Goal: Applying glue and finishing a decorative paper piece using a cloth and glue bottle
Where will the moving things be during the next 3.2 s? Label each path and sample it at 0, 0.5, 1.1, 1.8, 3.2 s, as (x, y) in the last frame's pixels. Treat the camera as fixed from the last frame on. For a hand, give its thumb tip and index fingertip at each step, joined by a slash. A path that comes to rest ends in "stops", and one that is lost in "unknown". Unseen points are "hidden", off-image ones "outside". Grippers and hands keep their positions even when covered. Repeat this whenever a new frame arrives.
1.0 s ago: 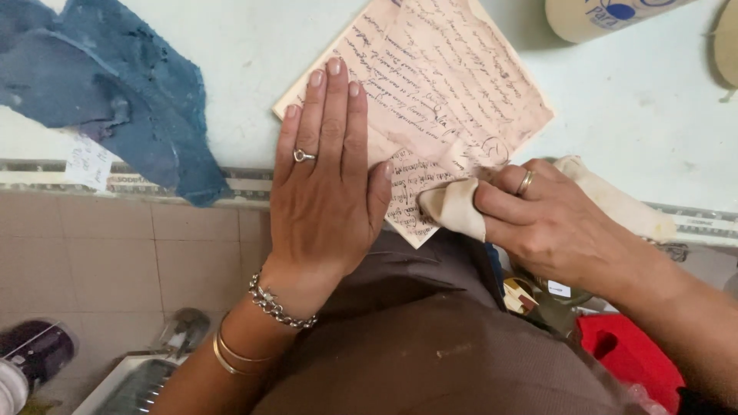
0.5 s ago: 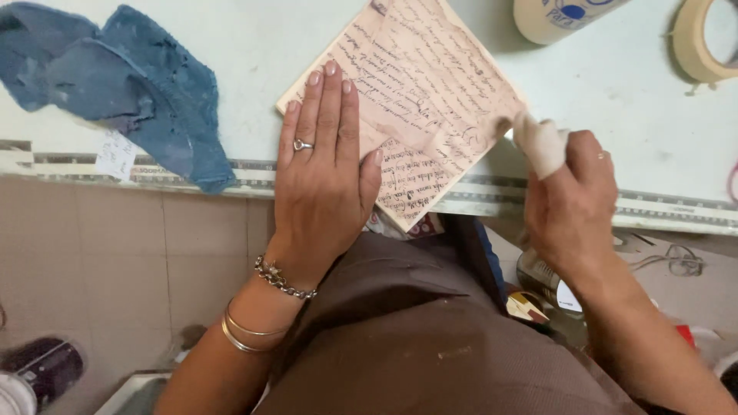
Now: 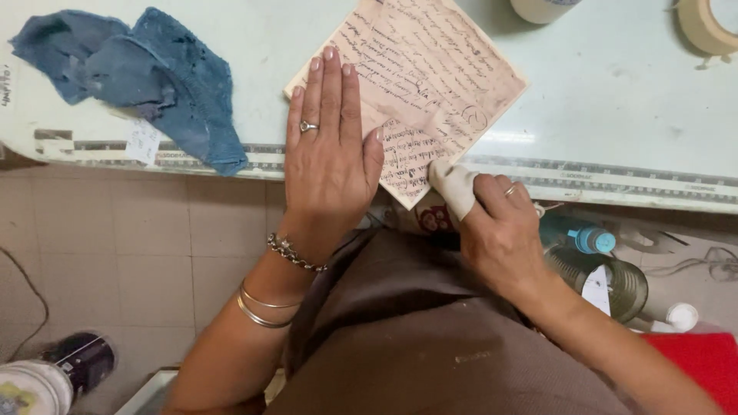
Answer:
cream-white cloth: (455, 187) (455, 275) (609, 153) (417, 149) (643, 26)
left hand: (378, 130)/(351, 67) (397, 244)/(404, 219) (392, 210)/(408, 215) (337, 160)/(330, 116) (387, 205)/(393, 203)
right hand: (470, 196)/(437, 168) (455, 302)/(445, 281) (550, 129)/(546, 101) (386, 149)/(368, 148) (634, 37)/(642, 57)

